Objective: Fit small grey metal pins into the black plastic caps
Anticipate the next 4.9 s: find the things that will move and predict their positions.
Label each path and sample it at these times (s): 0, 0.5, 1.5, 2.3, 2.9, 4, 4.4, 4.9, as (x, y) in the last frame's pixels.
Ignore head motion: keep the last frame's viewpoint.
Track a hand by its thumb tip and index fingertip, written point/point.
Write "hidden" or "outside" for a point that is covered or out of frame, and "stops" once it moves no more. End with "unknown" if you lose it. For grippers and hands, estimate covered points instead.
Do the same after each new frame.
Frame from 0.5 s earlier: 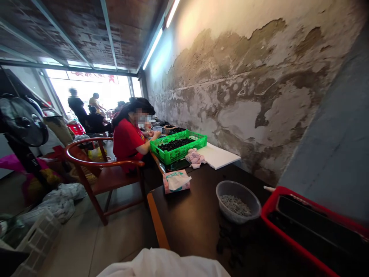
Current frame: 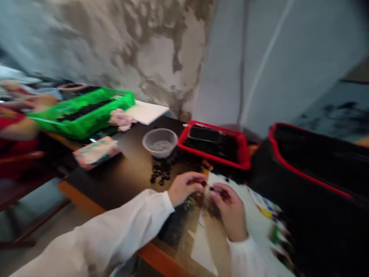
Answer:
small black plastic cap: (212, 189) (212, 192) (210, 192) (209, 194) (208, 198) (209, 194) (209, 195) (207, 201)
black plastic oval shell: (204, 184) (204, 187) (205, 191) (206, 193) (207, 198) (209, 194) (209, 194) (207, 201)
left hand: (207, 187)/(207, 179) (205, 190)/(203, 184) (209, 195)/(205, 188) (208, 196)/(207, 190) (205, 197)/(212, 193) (204, 193)/(207, 191) (208, 201)/(207, 177) (211, 210)/(219, 192)
right hand: (211, 192)/(213, 188) (210, 195)/(211, 191) (208, 195)/(209, 191) (208, 195)/(211, 196) (205, 201)/(205, 190) (205, 199)/(207, 191) (213, 199)/(203, 190) (211, 203)/(202, 197)

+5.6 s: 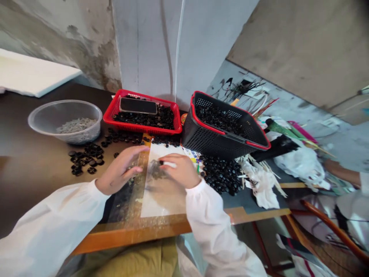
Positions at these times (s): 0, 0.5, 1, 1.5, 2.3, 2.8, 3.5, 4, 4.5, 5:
small black plastic cap: hidden hidden (167, 145) (152, 154) (153, 153) (152, 154) (153, 152) (157, 150) (156, 149) (154, 151)
left hand: (143, 166)/(148, 149) (144, 162)/(145, 160) (153, 159)/(153, 159) (150, 153)/(151, 153) (150, 152)/(151, 151) (150, 152)/(151, 151) (149, 153)/(151, 151) (146, 144)/(139, 142) (141, 142)/(141, 135) (93, 160)/(81, 139)
right hand: (165, 163)/(161, 158) (195, 155)/(194, 154) (168, 147)/(168, 145) (152, 157)/(150, 152) (151, 154)/(156, 153) (151, 155)/(155, 154) (151, 155)/(154, 152) (158, 150)/(159, 148) (156, 152)/(158, 149) (154, 152)/(155, 150)

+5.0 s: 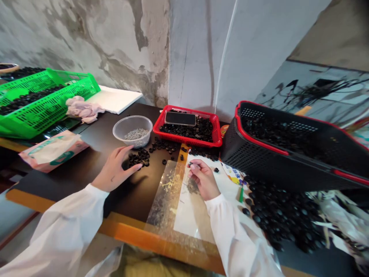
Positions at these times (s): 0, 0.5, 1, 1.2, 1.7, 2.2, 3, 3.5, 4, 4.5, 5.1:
small black plastic cap: (190, 164) (190, 166) (189, 166) (188, 168) (184, 169) (183, 169) (182, 171) (182, 171) (183, 175) stops
black plastic oval shell: hidden hidden hidden (178, 163) (179, 166) (179, 168) (179, 171) (181, 171) (182, 175) stops
left hand: (142, 164)/(136, 146) (157, 164)/(159, 152) (168, 164)/(169, 160) (178, 167)/(181, 161) (178, 168)/(182, 164) (179, 170)/(183, 166) (180, 173)/(182, 169) (180, 174)/(185, 167) (181, 177)/(185, 172) (180, 175)/(187, 168) (181, 178)/(187, 171)
right hand: (191, 165)/(192, 163) (192, 166)/(191, 164) (188, 168)/(190, 165) (185, 170)/(188, 167) (181, 171)/(184, 169) (181, 172)/(183, 170) (181, 172)/(182, 171) (183, 172)/(186, 174) (181, 179)/(184, 179) (179, 178)/(189, 171) (181, 180)/(186, 164)

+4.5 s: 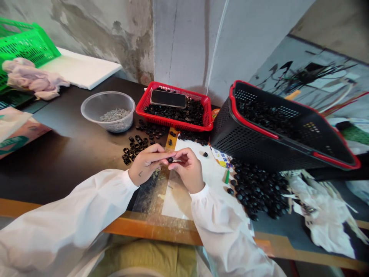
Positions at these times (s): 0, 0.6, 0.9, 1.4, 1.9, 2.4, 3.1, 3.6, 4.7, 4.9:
small black plastic cap: (171, 159) (171, 162) (170, 163) (169, 163) (190, 162) (208, 161) hidden hidden hidden hidden
black plastic oval shell: (170, 159) (170, 162) (169, 163) (169, 163) (190, 162) (208, 161) hidden hidden hidden hidden
small black plastic cap: hidden hidden hidden hidden hidden hidden hidden (163, 149) (171, 157) (171, 159)
left hand: (168, 160)/(176, 154) (170, 164)/(175, 157) (171, 169)/(175, 158) (170, 167)/(176, 161) (172, 166)/(178, 160) (167, 159)/(171, 146) (159, 146)/(161, 140) (163, 152)/(165, 147) (169, 158)/(172, 154) (168, 159)/(172, 156)
right hand: (167, 164)/(178, 157) (169, 167)/(174, 149) (171, 165)/(172, 150) (169, 165)/(175, 154) (171, 162)/(178, 159) (208, 164)/(207, 159) (186, 157)/(184, 154) (181, 156)/(181, 154) (174, 163)/(176, 152) (174, 164)/(176, 153)

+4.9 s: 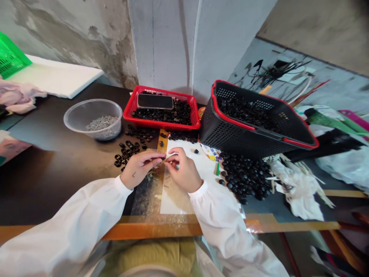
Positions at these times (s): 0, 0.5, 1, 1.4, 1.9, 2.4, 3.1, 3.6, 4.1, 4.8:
black plastic oval shell: hidden hidden hidden hidden hidden (159, 154) (162, 158) (162, 159) (162, 159) (163, 162)
left hand: (161, 160)/(165, 156) (161, 165)/(166, 162) (165, 163)/(167, 160) (164, 161)/(166, 154) (149, 147)/(145, 143) (159, 156)/(162, 150) (162, 162)/(163, 155) (161, 162)/(162, 154) (161, 162)/(163, 154) (161, 165)/(162, 158)
right hand: (167, 164)/(168, 154) (169, 167)/(166, 156) (171, 164)/(167, 156) (166, 164)/(165, 154) (167, 161)/(163, 155) (167, 160)/(165, 155) (165, 162)/(163, 155) (163, 164)/(164, 158) (163, 164)/(164, 158) (163, 165)/(169, 164)

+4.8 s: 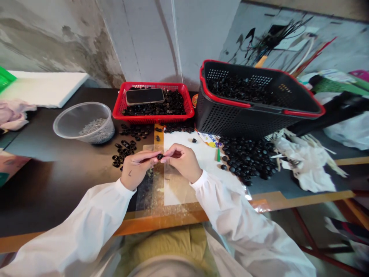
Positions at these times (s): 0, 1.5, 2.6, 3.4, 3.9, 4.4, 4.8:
left hand: (159, 159)/(159, 152) (166, 164)/(166, 150) (184, 210)/(186, 209) (174, 186)/(177, 184) (183, 185)/(181, 181) (173, 188)/(178, 186) (176, 183)/(181, 182)
right hand: (158, 159)/(166, 157) (161, 161)/(156, 157) (154, 103)/(149, 90) (154, 106)/(148, 90) (160, 98)/(153, 96) (159, 99)/(152, 95) (158, 88)/(153, 83)

